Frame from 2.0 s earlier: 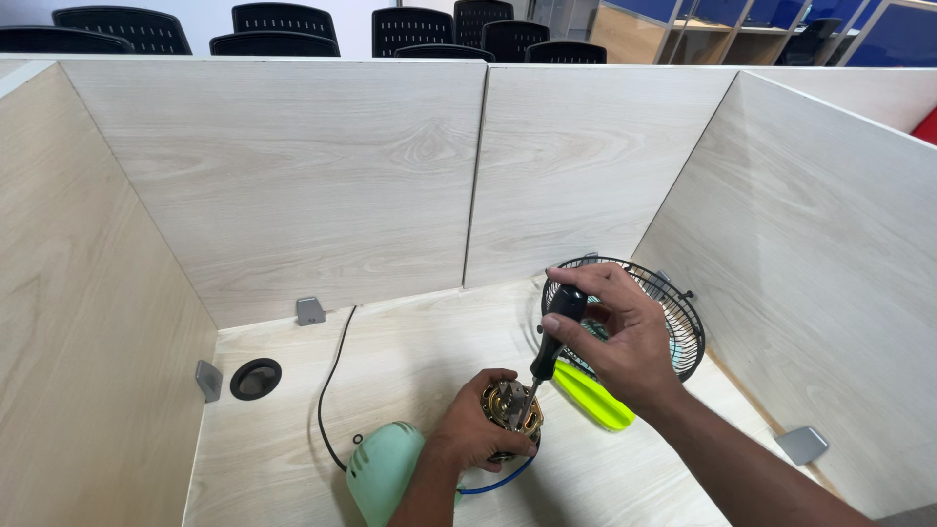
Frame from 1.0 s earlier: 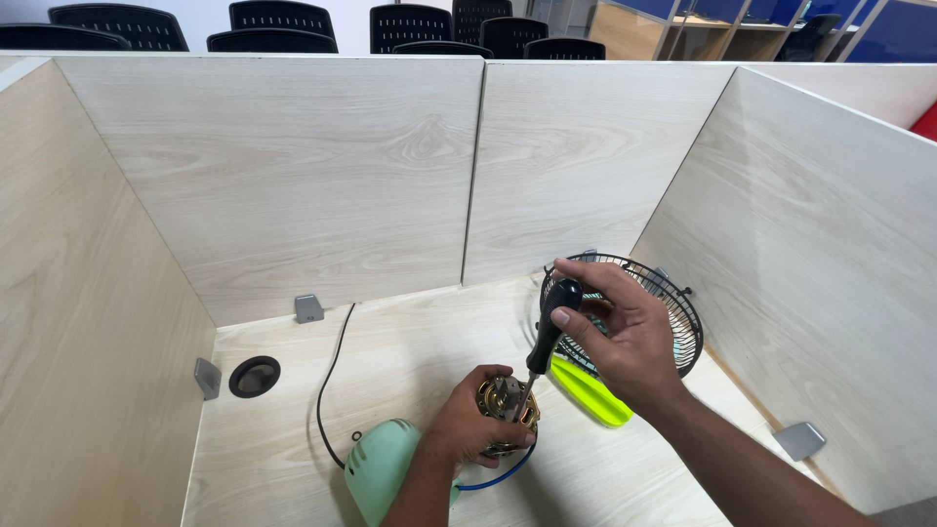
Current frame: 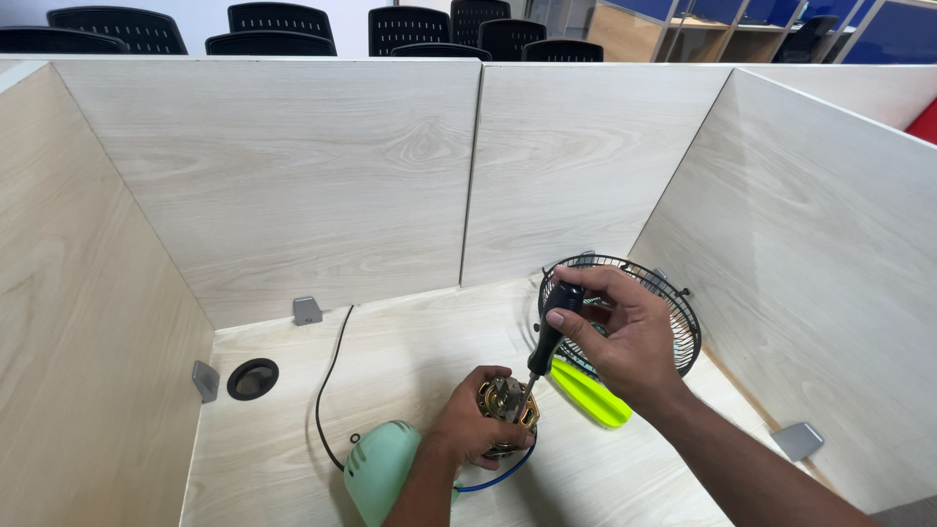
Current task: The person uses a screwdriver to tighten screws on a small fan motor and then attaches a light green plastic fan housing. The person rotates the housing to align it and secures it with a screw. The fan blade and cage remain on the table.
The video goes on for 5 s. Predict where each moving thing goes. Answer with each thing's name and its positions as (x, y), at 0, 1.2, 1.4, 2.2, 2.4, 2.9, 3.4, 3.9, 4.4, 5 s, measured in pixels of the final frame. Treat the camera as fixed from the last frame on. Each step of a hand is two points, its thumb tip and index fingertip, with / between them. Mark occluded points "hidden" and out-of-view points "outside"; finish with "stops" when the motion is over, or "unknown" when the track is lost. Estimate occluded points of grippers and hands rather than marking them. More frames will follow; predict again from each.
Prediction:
right hand: (551, 319)/(555, 276) (545, 342)/(557, 277) (544, 341)/(558, 278) (544, 343)/(550, 276) (542, 340)/(558, 276) (540, 334)/(547, 280) (539, 328)/(544, 272) (531, 334)/(539, 276) (544, 328)/(542, 258) (542, 333)/(536, 275)

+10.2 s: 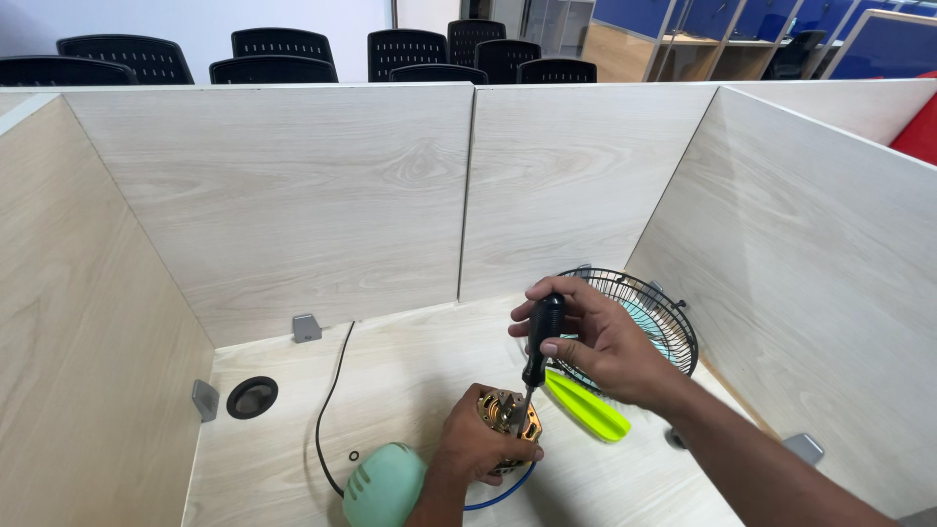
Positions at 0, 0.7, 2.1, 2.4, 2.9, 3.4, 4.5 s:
black-handled screwdriver: (537, 359) (544, 351) (553, 350) (562, 309) (531, 334) stops
right hand: (540, 349)/(526, 296) (555, 343)/(542, 302) (553, 343)/(549, 292) (569, 300)/(572, 254) (535, 331)/(534, 286) stops

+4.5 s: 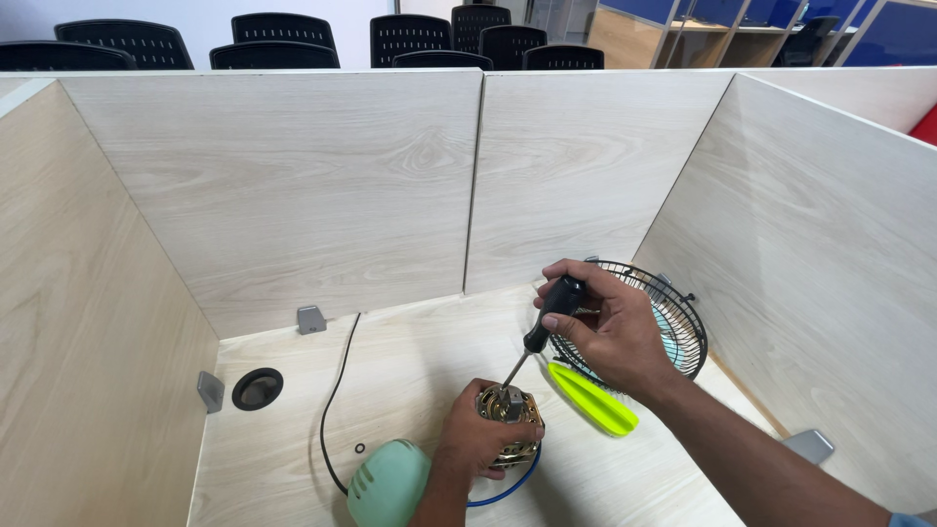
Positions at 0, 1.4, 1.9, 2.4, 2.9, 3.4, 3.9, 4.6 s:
right hand: (544, 325)/(542, 277) (555, 312)/(557, 263) (544, 323)/(528, 287) (525, 317)/(531, 269) (535, 299)/(529, 263) (544, 305)/(534, 268) (544, 313)/(532, 267) (542, 316)/(531, 284)

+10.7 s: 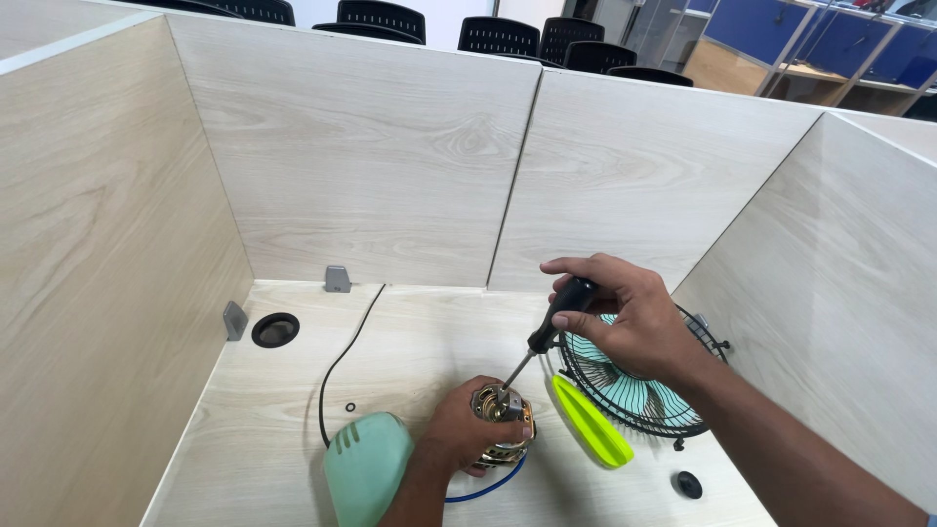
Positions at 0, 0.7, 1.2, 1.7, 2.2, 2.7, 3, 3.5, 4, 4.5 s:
black-handled screwdriver: (550, 329) (550, 330) (546, 329) (545, 330) (541, 331) (567, 340) (602, 371) (591, 441) (567, 446) hidden
left hand: (531, 436)/(512, 400) (532, 436)/(510, 396) (531, 435)/(511, 396) (531, 435)/(509, 396) (531, 438)/(509, 397) (530, 435)/(512, 400) (529, 437)/(510, 399) (535, 440)/(514, 399) (526, 451)/(476, 391) (479, 427)/(434, 388)
right hand: (558, 326)/(544, 269) (555, 321)/(553, 270) (552, 320)/(548, 266) (557, 322)/(540, 262) (548, 327)/(537, 275) (576, 335)/(579, 294) (629, 375)/(649, 353) (603, 471)/(631, 455) (596, 490)/(590, 453) (510, 493)/(501, 392)

